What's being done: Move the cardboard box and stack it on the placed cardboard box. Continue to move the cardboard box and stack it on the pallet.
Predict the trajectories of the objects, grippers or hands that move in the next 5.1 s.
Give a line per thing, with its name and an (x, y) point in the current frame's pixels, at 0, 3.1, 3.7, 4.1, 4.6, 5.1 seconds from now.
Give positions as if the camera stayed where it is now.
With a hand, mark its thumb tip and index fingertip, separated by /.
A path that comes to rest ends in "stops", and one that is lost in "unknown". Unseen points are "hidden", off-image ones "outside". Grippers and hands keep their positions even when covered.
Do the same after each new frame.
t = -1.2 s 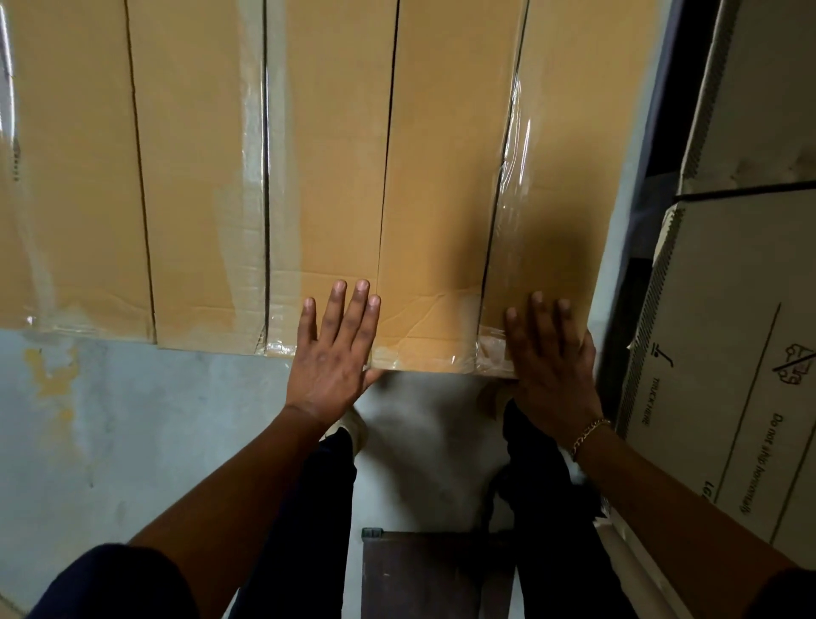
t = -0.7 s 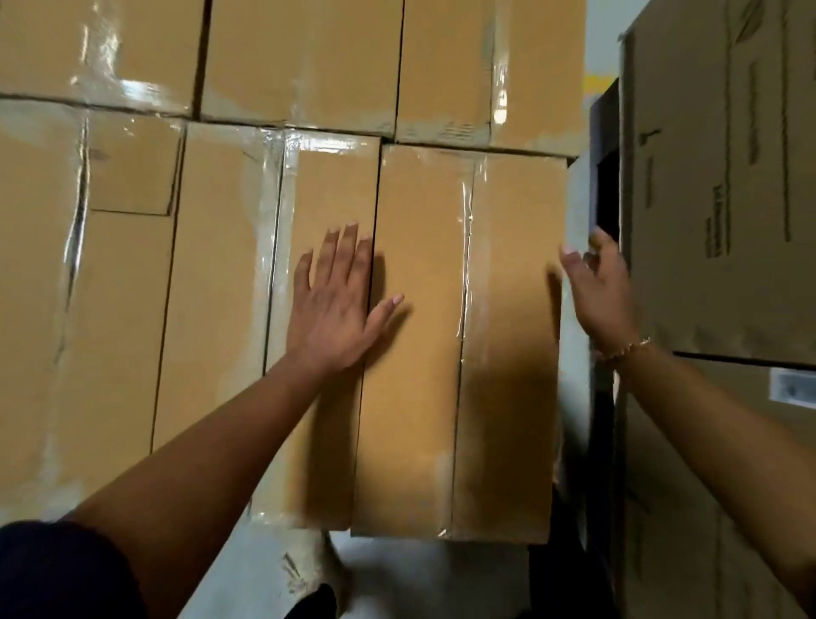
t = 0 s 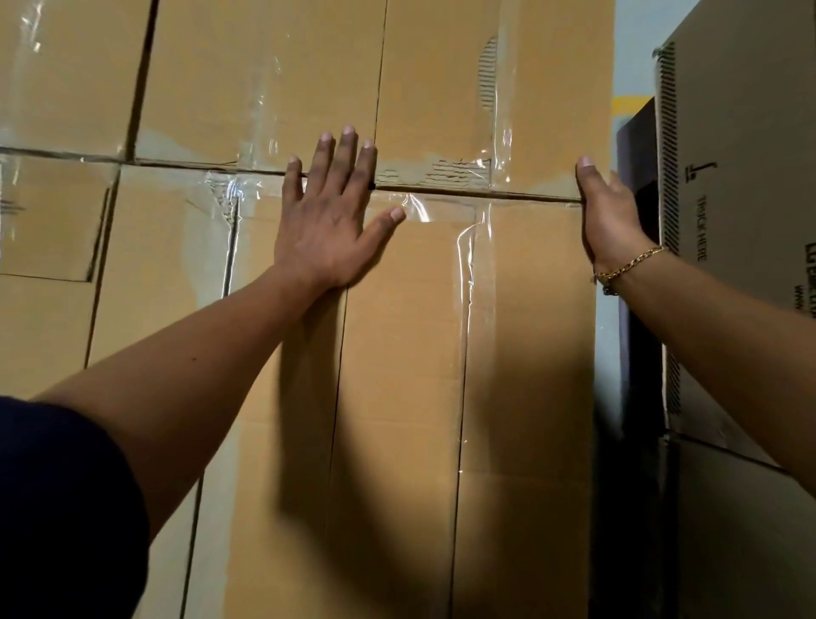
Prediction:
left hand: (397, 205)/(364, 139) (397, 317)/(370, 239) unknown
right hand: (580, 148)/(593, 168) (630, 446)/(603, 436) unknown

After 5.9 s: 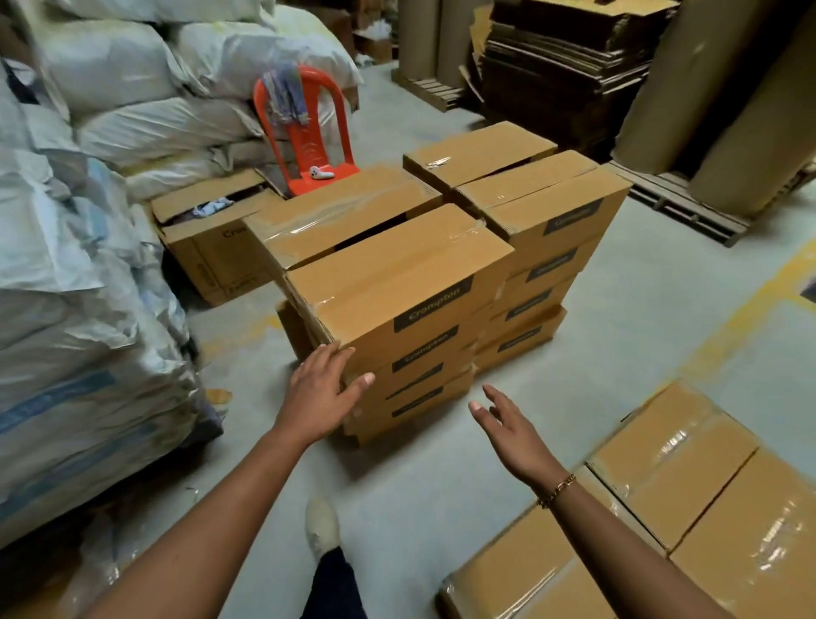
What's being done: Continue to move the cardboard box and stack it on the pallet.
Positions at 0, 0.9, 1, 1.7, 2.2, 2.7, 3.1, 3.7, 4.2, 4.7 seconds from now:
taped brown Crompton cardboard box: (402, 281) (401, 277) (402, 280) (412, 304) (501, 422) (624, 531) (718, 496) (736, 435) (717, 435) (703, 446)
left hand: (369, 371)/(352, 343) (338, 264)/(331, 251) (339, 263)/(331, 253) (348, 286)/(348, 286) (413, 389)/(414, 382) (527, 475)/(520, 461) (629, 451)/(616, 440) (676, 428)/(657, 417) (665, 426)/(650, 414) (659, 432)/(649, 417)
right hand: (473, 401)/(483, 381) (375, 304)/(395, 318) (377, 303)/(394, 314) (395, 323)/(419, 338) (459, 473)/(500, 501) (594, 618)/outside (721, 553)/(770, 601) (760, 476)/(795, 503) (734, 475)/(765, 495) (736, 489)/(754, 504)

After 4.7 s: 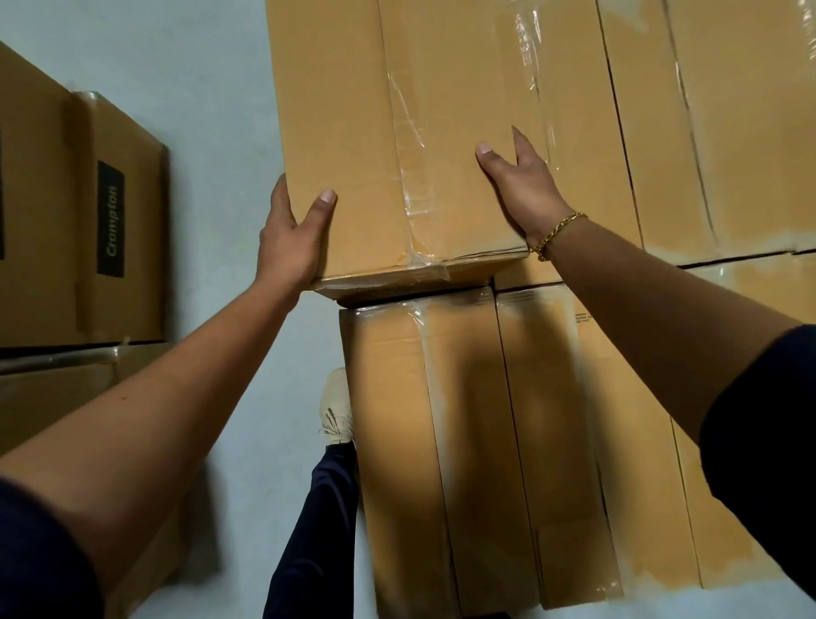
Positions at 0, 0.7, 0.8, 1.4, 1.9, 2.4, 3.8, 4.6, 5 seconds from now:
taped brown Crompton cardboard box: (398, 115) (404, 119) (404, 113) (411, 84) (405, 84) (397, 77) (391, 99) stops
left hand: (326, 189)/(298, 170) (334, 201)/(299, 181) (338, 203)/(305, 189) (354, 228)/(314, 217) (353, 232)/(309, 218) (346, 226)/(308, 217) (135, 188)/(63, 91) unknown
right hand: (481, 143)/(511, 126) (487, 155)/(519, 137) (489, 151)/(522, 139) (487, 155)/(534, 158) (488, 154)/(533, 153) (470, 144)/(527, 147) (531, 174)/(646, 76) unknown

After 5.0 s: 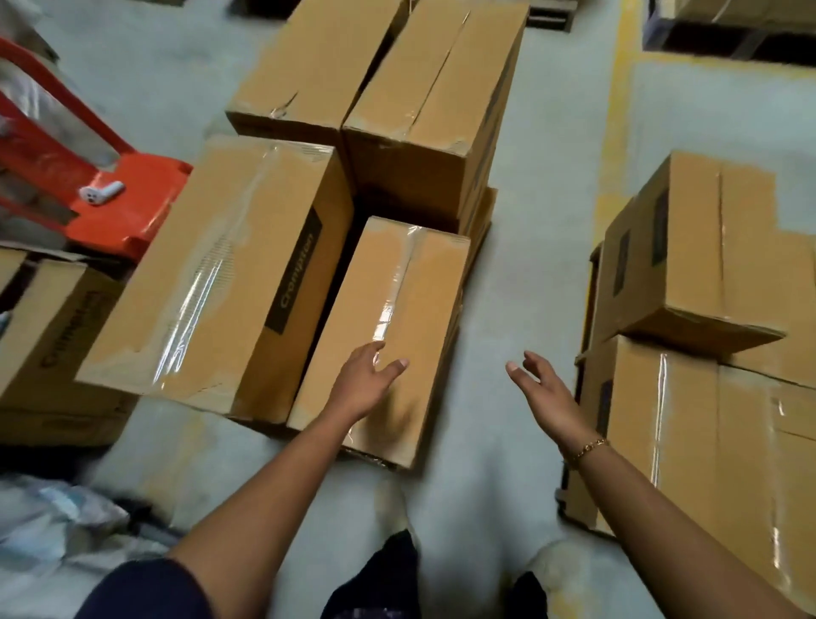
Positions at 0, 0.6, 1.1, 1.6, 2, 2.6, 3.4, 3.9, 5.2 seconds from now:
taped brown Crompton cardboard box: (386, 329) (399, 340) (413, 348) (506, 422) (671, 505) outside outside outside (815, 329)
left hand: (404, 358)/(383, 341) (347, 348)/(313, 337) (351, 356)/(331, 339) (468, 422)/(452, 387) (718, 560)/(675, 469) outside outside outside/(809, 362) outside/(785, 327)
right hand: (511, 362)/(524, 349) (417, 371)/(437, 373) (429, 381)/(445, 380) (575, 471)/(586, 464) outside outside outside outside outside

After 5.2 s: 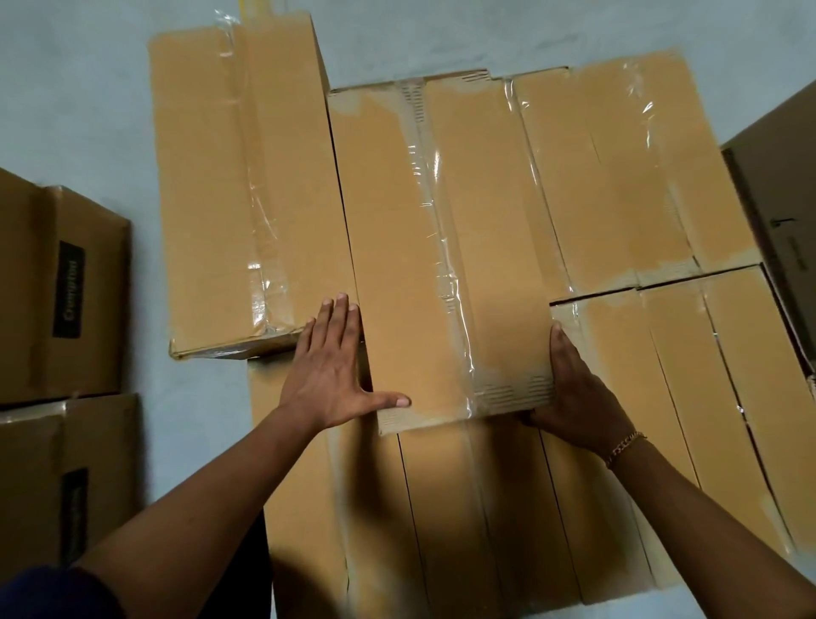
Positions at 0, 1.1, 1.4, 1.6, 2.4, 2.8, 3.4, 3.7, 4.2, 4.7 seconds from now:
taped brown Crompton cardboard box: (444, 249) (424, 171) (423, 166) stops
left hand: (411, 397)/(349, 300) (385, 334)/(352, 271) (381, 316)/(347, 261) (381, 315)/(347, 260) (381, 315)/(346, 260) (378, 317)/(346, 259) (231, 372)/(216, 260) outside unknown
right hand: (512, 416)/(554, 324) (488, 325)/(529, 231) (485, 310)/(524, 217) (484, 309)/(524, 216) (484, 311)/(524, 217) (488, 317)/(526, 223) (398, 435)/(504, 294) outside/(446, 570) unknown

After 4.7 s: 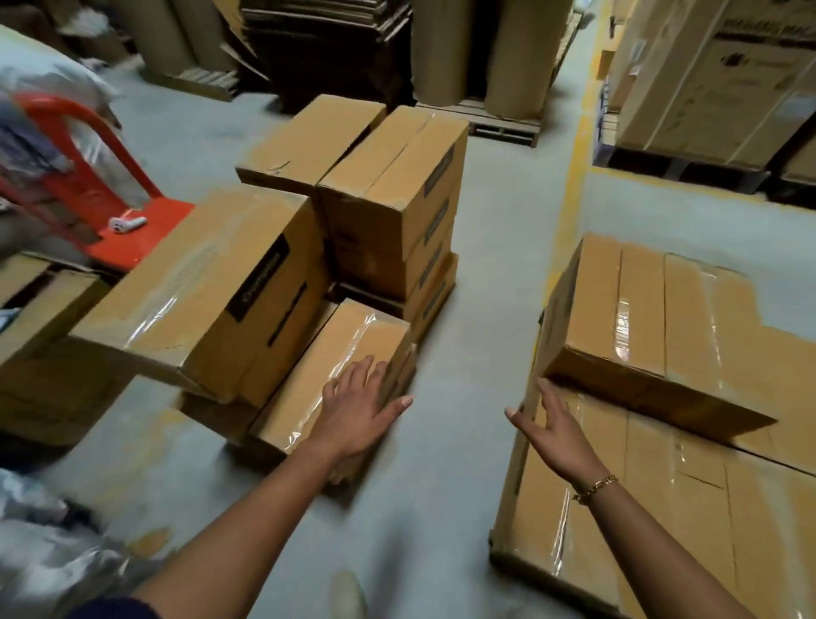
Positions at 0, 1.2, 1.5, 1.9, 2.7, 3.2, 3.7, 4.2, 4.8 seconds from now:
taped brown Crompton cardboard box: (334, 376) (334, 376) (356, 395) (356, 399) (402, 409) (478, 430) (638, 517) (754, 595) outside
left hand: (406, 394)/(384, 357) (296, 388)/(285, 378) (304, 386)/(286, 374) (305, 386)/(285, 378) (327, 381)/(321, 365) (395, 403)/(397, 379) (597, 503)/(590, 471) (799, 570)/(747, 514) outside
right hand: (508, 409)/(536, 378) (336, 409)/(361, 406) (338, 407)/(358, 411) (339, 406)/(354, 413) (383, 405)/(401, 409) (475, 463)/(513, 464) outside outside outside

